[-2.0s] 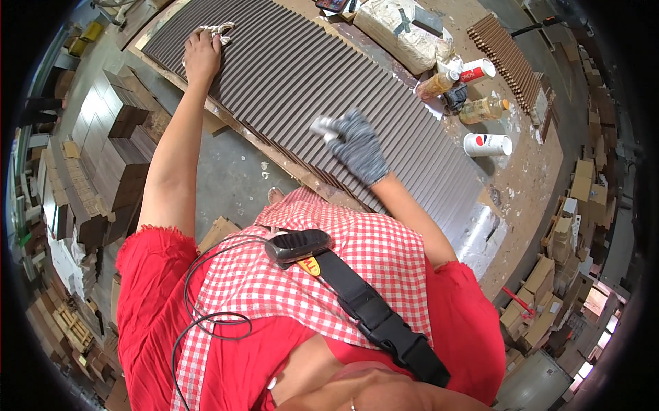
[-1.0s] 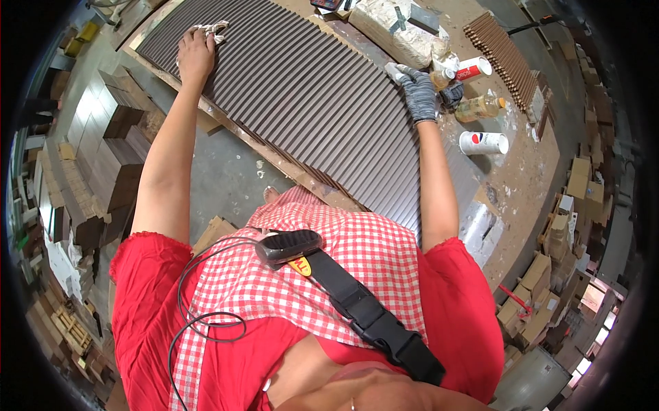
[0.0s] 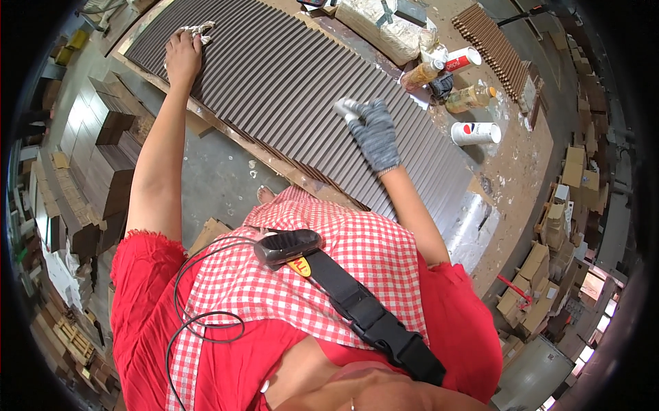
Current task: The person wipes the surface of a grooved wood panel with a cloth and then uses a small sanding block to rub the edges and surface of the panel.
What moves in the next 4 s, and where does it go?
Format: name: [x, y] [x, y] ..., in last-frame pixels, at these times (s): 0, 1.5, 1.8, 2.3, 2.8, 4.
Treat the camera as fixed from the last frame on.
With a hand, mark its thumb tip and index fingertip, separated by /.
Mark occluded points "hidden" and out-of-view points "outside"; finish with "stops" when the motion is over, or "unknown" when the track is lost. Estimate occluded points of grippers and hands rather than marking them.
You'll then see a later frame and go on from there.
small sanding block: [345, 109] [325, 125] [363, 79] [389, 76] [388, 85] [339, 131]
right hand: [347, 121]/[347, 104] [328, 140]/[325, 121] [361, 87]/[363, 73] [394, 80]/[394, 71] [386, 89]/[387, 80] [341, 144]/[342, 126]

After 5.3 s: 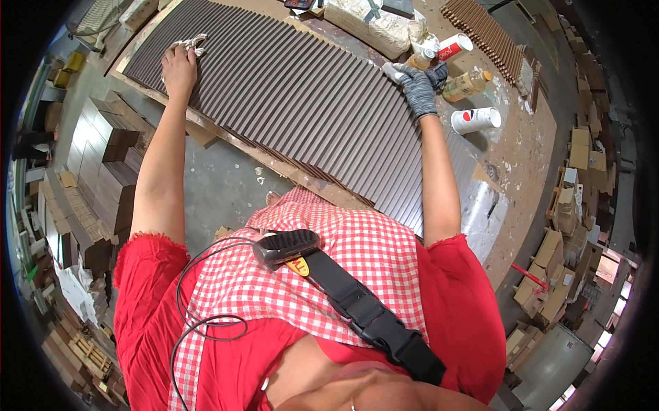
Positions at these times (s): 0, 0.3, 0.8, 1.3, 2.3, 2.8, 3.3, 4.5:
small sanding block: [391, 71] [387, 74] [351, 124] [343, 137] [335, 164] [386, 79] [391, 88] [358, 133]
right hand: [396, 74]/[392, 66] [386, 79]/[392, 71] [351, 136]/[354, 123] [340, 150]/[348, 141] [337, 179]/[340, 166] [383, 83]/[388, 78] [387, 91]/[391, 88] [361, 144]/[364, 136]

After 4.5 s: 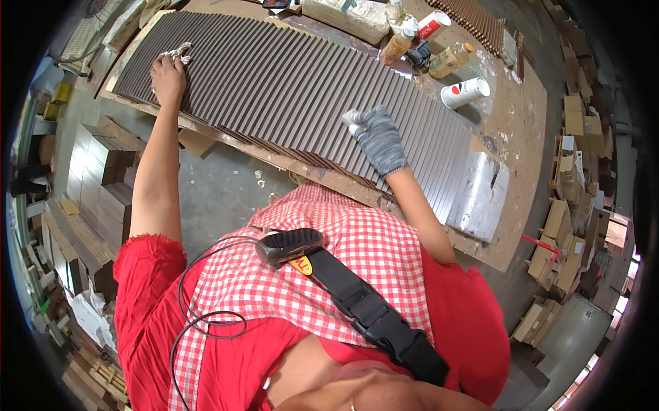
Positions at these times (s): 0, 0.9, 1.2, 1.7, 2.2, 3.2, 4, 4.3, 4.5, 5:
small sanding block: [351, 118] [357, 123] [349, 146] [378, 72] [371, 74] [355, 104] [333, 169] [344, 148] [361, 114] [381, 63]
crumpled white cloth: [179, 53] [180, 53] [179, 54] [175, 58] [157, 69] [157, 63] [171, 58] [172, 59] [171, 58] [164, 61]
left hand: [179, 59]/[168, 57] [180, 57]/[168, 57] [177, 60]/[167, 59] [174, 63]/[163, 64] [153, 75]/[144, 73] [155, 69]/[144, 68] [170, 62]/[158, 62] [170, 63]/[158, 63] [170, 62]/[158, 63] [162, 66]/[150, 66]
right hand: [355, 128]/[357, 121] [357, 131]/[358, 123] [349, 156]/[349, 145] [376, 75]/[381, 70] [371, 80]/[373, 71] [359, 110]/[364, 104] [337, 182]/[336, 170] [343, 160]/[344, 149] [358, 122]/[360, 118] [381, 67]/[386, 63]

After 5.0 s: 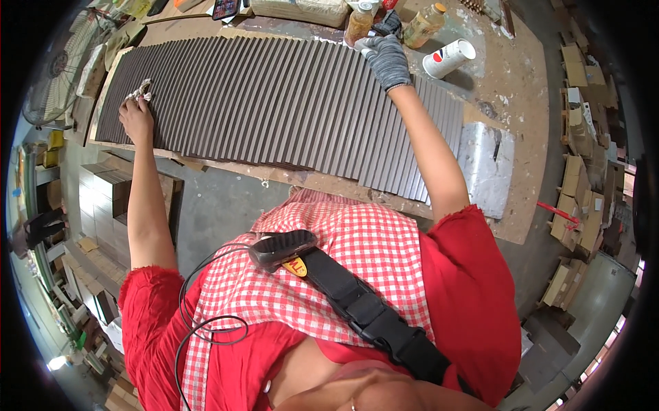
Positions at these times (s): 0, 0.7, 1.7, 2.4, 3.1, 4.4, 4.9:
small sanding block: [362, 45] [371, 60] [344, 154] [329, 156] [330, 162] [382, 79] [369, 114]
right hand: [362, 49]/[367, 44] [376, 65]/[376, 53] [351, 164]/[349, 147] [333, 168]/[332, 147] [337, 176]/[334, 159] [382, 80]/[383, 75] [370, 121]/[379, 108]

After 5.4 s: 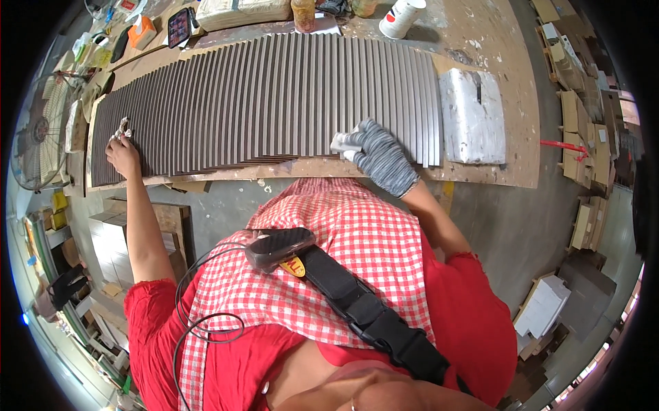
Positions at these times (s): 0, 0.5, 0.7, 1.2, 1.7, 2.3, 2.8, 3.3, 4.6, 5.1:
small sanding block: [342, 143] [331, 119] [332, 143] [342, 41] [352, 56] [348, 90] [339, 114] [346, 134] [351, 127] [401, 63]
crumpled white cloth: [123, 130] [124, 128] [123, 132] [123, 135] [123, 142] [123, 138] [121, 141] [125, 128] [132, 106] [138, 101]
left hand: [123, 136]/[113, 139] [124, 133]/[115, 137] [123, 136]/[114, 141] [123, 141]/[115, 145] [123, 147]/[113, 151] [124, 144]/[115, 147] [122, 146]/[114, 150] [125, 132]/[116, 136] [131, 110]/[123, 116] [137, 106]/[129, 111]
right hand: [350, 151]/[345, 136] [333, 124]/[331, 118] [338, 149]/[344, 141] [342, 44]/[345, 41] [354, 59]/[353, 50] [353, 97]/[352, 89] [345, 119]/[346, 113] [352, 142]/[351, 129] [355, 138]/[354, 125] [403, 72]/[400, 64]

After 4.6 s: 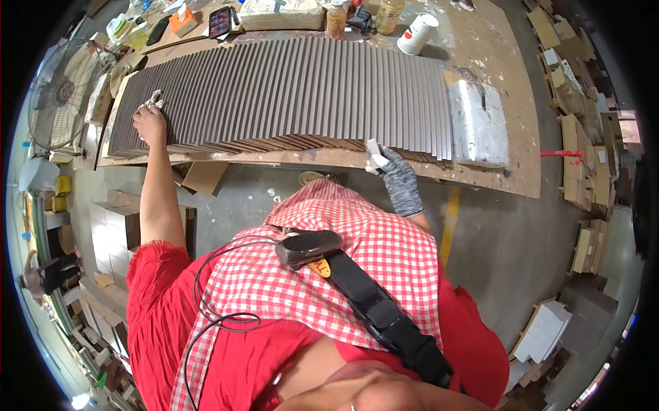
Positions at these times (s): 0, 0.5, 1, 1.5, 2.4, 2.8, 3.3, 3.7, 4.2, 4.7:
small sanding block: [373, 149] [422, 90] [432, 100] [430, 101] [420, 101] [407, 103] [366, 147] [367, 124] [367, 72] [374, 49]
crumpled white cloth: [154, 102] [161, 98] [163, 101] [142, 109] [145, 104] [201, 96] stops
left hand: [153, 105]/[144, 111] [160, 102]/[150, 106] [162, 105]/[152, 108] [140, 113]/[131, 116] [145, 109]/[137, 109] [203, 99]/[189, 100] [199, 102]/[185, 102] stops
right hand: [377, 159]/[376, 147] [424, 99]/[421, 91] [439, 106]/[431, 101] [442, 109]/[430, 99] [430, 106]/[421, 102] [419, 107]/[407, 101] [378, 156]/[367, 138] [376, 134]/[366, 121] [372, 79]/[365, 70] [379, 52]/[374, 44]

